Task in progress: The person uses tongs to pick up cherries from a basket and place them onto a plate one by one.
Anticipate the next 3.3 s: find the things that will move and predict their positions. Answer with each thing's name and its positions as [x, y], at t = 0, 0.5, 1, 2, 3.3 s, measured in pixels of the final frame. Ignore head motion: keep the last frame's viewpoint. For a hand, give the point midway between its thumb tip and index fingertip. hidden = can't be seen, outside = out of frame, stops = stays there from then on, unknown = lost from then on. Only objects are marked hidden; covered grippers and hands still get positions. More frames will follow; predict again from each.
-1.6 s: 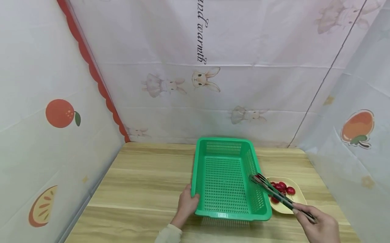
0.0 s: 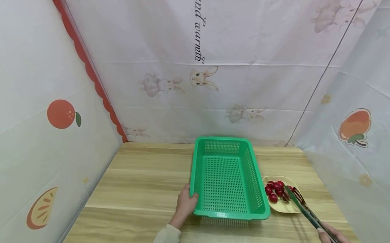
green metal tongs: [308, 213] [312, 205] [315, 197] [306, 182] [306, 188]

